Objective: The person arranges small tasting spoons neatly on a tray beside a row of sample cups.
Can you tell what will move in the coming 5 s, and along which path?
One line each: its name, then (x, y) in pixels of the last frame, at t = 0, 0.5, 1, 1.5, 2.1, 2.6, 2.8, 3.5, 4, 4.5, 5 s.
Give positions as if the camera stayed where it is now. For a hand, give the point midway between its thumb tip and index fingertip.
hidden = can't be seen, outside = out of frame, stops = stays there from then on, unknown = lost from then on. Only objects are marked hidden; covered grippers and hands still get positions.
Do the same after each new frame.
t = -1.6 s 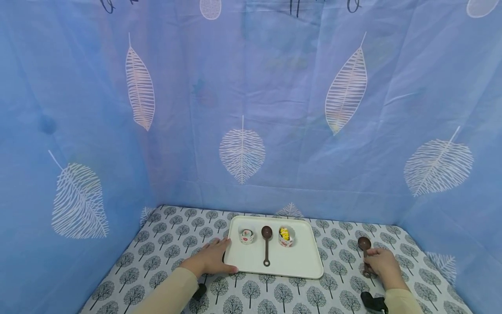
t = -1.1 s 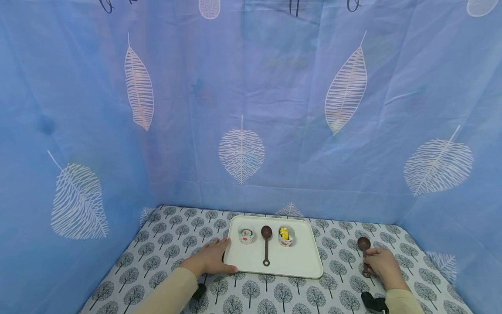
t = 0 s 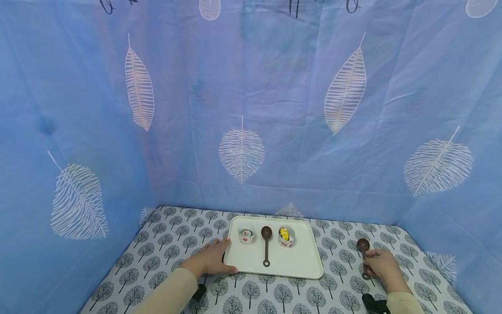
small brown spoon: (364, 253) (364, 252) (364, 251) (365, 249) (363, 248) (358, 246) (356, 246) (347, 246) (337, 246) (329, 245) (324, 247)
right hand: (372, 258) (372, 257) (373, 255) (373, 253) (371, 252) (367, 250) (364, 250) (355, 249) (345, 249) (337, 250) (332, 251)

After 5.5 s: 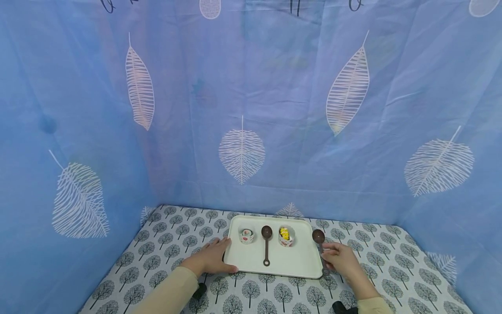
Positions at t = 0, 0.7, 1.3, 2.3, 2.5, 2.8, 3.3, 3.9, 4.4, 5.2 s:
small brown spoon: (321, 247) (315, 246) (311, 245) (307, 246) stops
right hand: (329, 250) (323, 248) (319, 247) (315, 249) stops

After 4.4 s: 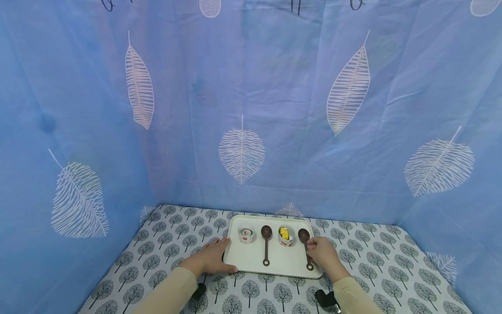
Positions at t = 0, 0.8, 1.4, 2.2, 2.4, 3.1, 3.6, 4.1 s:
right hand: (314, 248) (314, 248) (315, 248) (317, 249) (318, 249) (320, 247) (325, 247) unknown

